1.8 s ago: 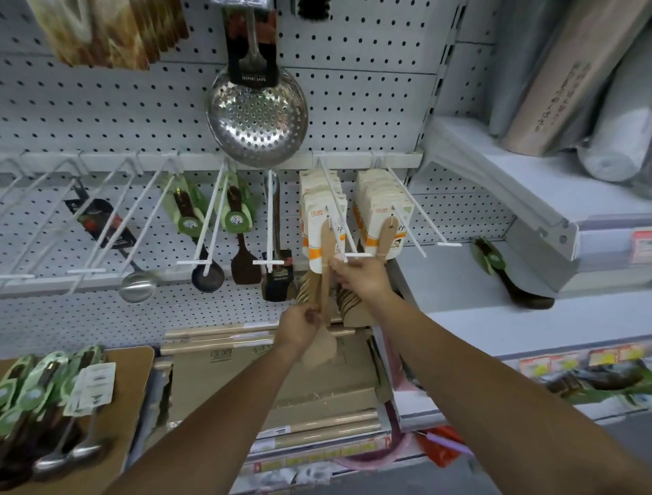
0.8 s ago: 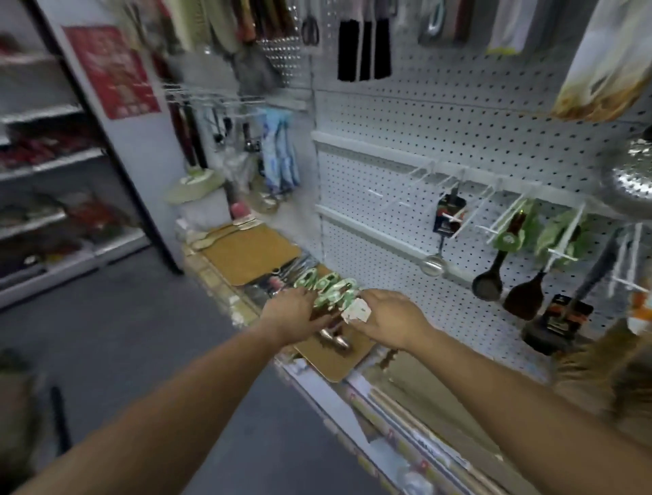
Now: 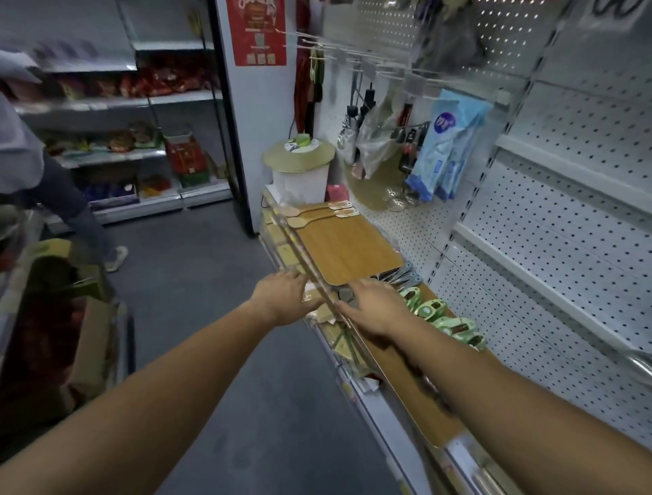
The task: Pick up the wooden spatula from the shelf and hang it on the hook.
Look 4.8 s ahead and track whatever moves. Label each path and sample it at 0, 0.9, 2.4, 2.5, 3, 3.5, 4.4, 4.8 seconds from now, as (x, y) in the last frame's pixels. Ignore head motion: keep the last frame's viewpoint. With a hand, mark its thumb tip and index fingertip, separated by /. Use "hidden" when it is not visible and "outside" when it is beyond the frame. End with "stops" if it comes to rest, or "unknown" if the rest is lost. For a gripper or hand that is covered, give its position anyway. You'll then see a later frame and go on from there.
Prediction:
wooden spatula with white card: (313, 208) (313, 208) (313, 208) (313, 208) (317, 209) (311, 207) (300, 215) (284, 250)
wooden spatula with white card: (321, 217) (321, 217) (321, 217) (321, 217) (323, 217) (315, 211) (284, 231) (252, 278)
left hand: (325, 297)/(304, 278) (306, 185)/(293, 183) (304, 199)/(304, 200) (306, 199)/(306, 201) (310, 211)/(314, 211) (304, 213)/(305, 208) (283, 215)/(296, 220) (266, 249)/(282, 255)
right hand: (334, 301)/(350, 288) (307, 183)/(320, 182) (306, 208)/(313, 215) (309, 210)/(314, 216) (321, 216)/(326, 219) (308, 211)/(312, 212) (272, 229)/(278, 229) (240, 272)/(247, 277)

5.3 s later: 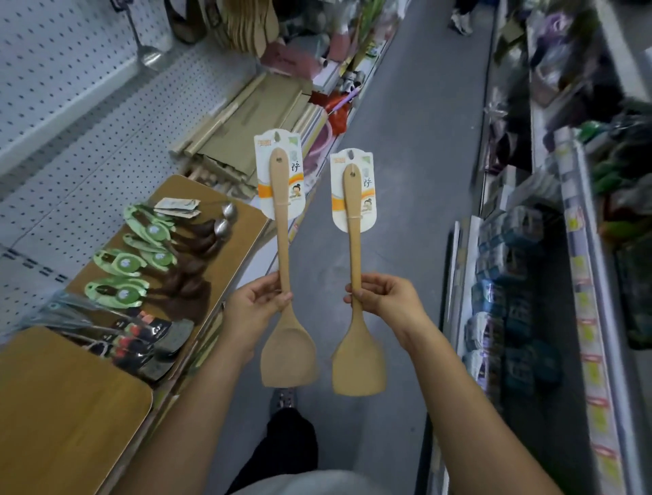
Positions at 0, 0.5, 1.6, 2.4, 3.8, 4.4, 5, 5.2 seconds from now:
wooden spatula with white card: (284, 262) (320, 171) (327, 61) (324, 10) (304, 15) (313, 11) outside outside
wooden spatula with white card: (357, 274) (381, 171) (373, 42) outside outside outside stops
left hand: (290, 297)/(283, 274) (323, 193)/(318, 178) (342, 78)/(335, 64) (339, 21)/(336, 12) (322, 24)/(315, 18) (332, 18)/(324, 14) (334, 14)/(330, 9) (333, 12)/(329, 6)
right hand: (357, 294)/(353, 284) (380, 196)/(376, 185) (378, 58)/(372, 54) outside outside outside outside outside

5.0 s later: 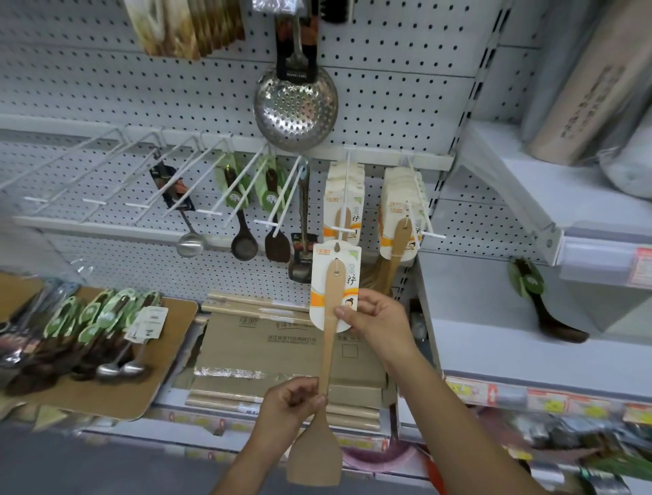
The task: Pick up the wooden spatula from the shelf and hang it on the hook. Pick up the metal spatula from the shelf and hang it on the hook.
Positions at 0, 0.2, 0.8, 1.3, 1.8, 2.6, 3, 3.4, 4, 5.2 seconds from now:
wooden spatula with white card: (326, 365) (326, 361) (329, 361) (328, 356) (328, 347) (339, 274) (337, 269) (338, 255) (338, 255) hidden
left hand: (322, 402)/(324, 389) (323, 399)/(326, 386) (327, 397)/(331, 383) (324, 397)/(326, 385) (323, 385)/(326, 374) (333, 305)/(333, 302) (333, 300)/(333, 293) (286, 303)/(274, 296) (41, 407)/(15, 395) outside
right hand: (338, 313)/(339, 296) (331, 311)/(335, 295) (337, 309)/(338, 297) (340, 307)/(340, 296) (341, 293)/(341, 283) (346, 243)/(346, 238) (348, 247)/(348, 250) (312, 292)/(321, 291) (97, 375)/(120, 332) outside

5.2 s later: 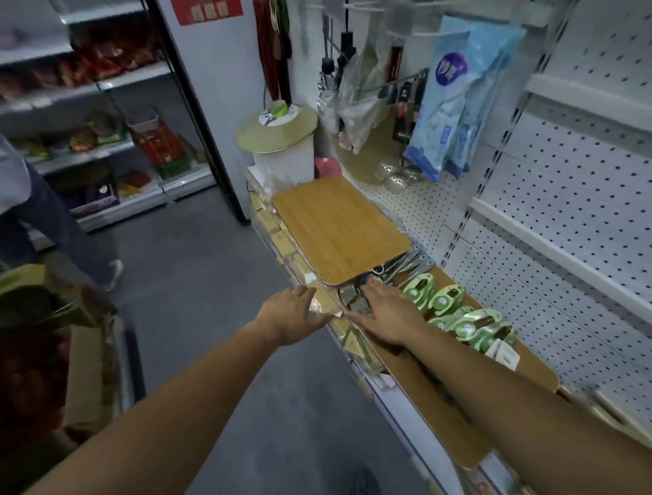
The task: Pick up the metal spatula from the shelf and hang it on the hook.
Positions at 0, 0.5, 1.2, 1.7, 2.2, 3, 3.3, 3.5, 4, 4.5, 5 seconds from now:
metal spatula with black label: hidden hidden (380, 264) (380, 264) (383, 276) (383, 277) (384, 279) (383, 278) (374, 278) (366, 251) (382, 288)
metal spatula with black label: hidden hidden (386, 274) (386, 274) (389, 284) (388, 289) (389, 297) (388, 300) (387, 300) (384, 299) (407, 385)
left hand: (333, 313)/(313, 283) (321, 256)/(323, 240) (342, 272)/(348, 262) (363, 281)/(373, 277) (376, 287)/(375, 283) (383, 284)/(378, 283) (383, 294)/(379, 288) (381, 294)/(379, 288) (367, 294)/(368, 289) (355, 270)/(366, 264) (365, 310)/(394, 302)
right hand: (345, 312)/(361, 284) (335, 264)/(359, 252) (357, 281)/(377, 287) (378, 294)/(387, 296) (380, 290)/(386, 296) (383, 295)/(388, 296) (387, 305)/(390, 305) (386, 309)/(390, 309) (378, 312)/(386, 310) (373, 315)/(386, 314) (392, 402)/(421, 405)

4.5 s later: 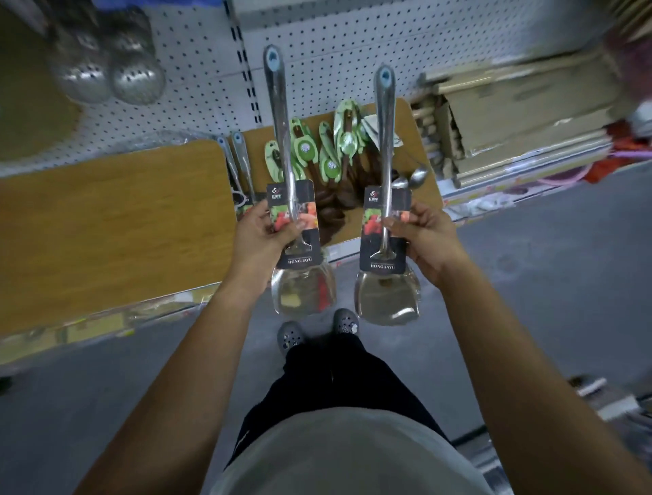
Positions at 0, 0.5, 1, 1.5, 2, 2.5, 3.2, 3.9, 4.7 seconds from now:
metal spatula with black label: (290, 194) (526, 188) outside outside outside outside outside outside outside
metal spatula with black label: (386, 202) (639, 218) outside outside outside outside outside outside outside
left hand: (310, 225)/(287, 206) (517, 232)/(498, 184) outside outside outside outside outside outside outside
right hand: (383, 227)/(382, 210) (588, 244)/(594, 213) outside outside outside outside outside outside outside

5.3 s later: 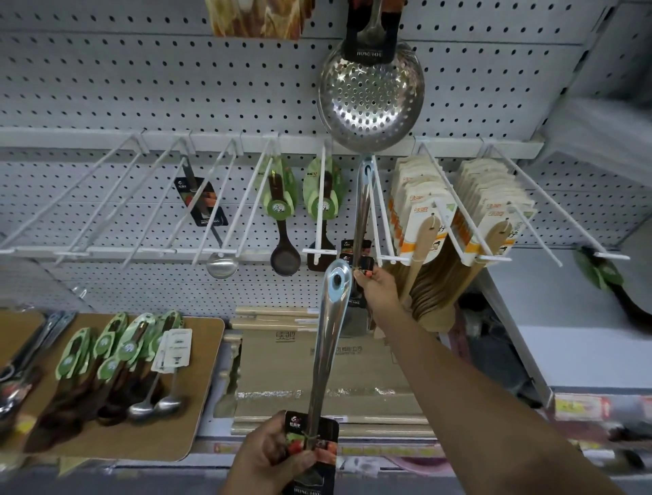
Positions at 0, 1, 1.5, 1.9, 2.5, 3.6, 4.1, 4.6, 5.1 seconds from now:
metal spatula with black label: (315, 413) (349, 432) (357, 436) (362, 441) (372, 417) (365, 310) (364, 263) (362, 253) (358, 253)
left hand: (317, 459)/(316, 425) (346, 466)/(341, 438) (366, 461)/(355, 427) (383, 474)/(366, 437) (375, 447)/(372, 420) (363, 337)/(365, 326) (362, 294)/(364, 281) (349, 292)/(348, 277) (254, 345)/(231, 335)
right hand: (356, 273)/(353, 269) (386, 337)/(367, 334) (365, 347)/(361, 328) (364, 360)/(364, 335) (373, 343)/(372, 323) (367, 264)/(372, 255) unknown

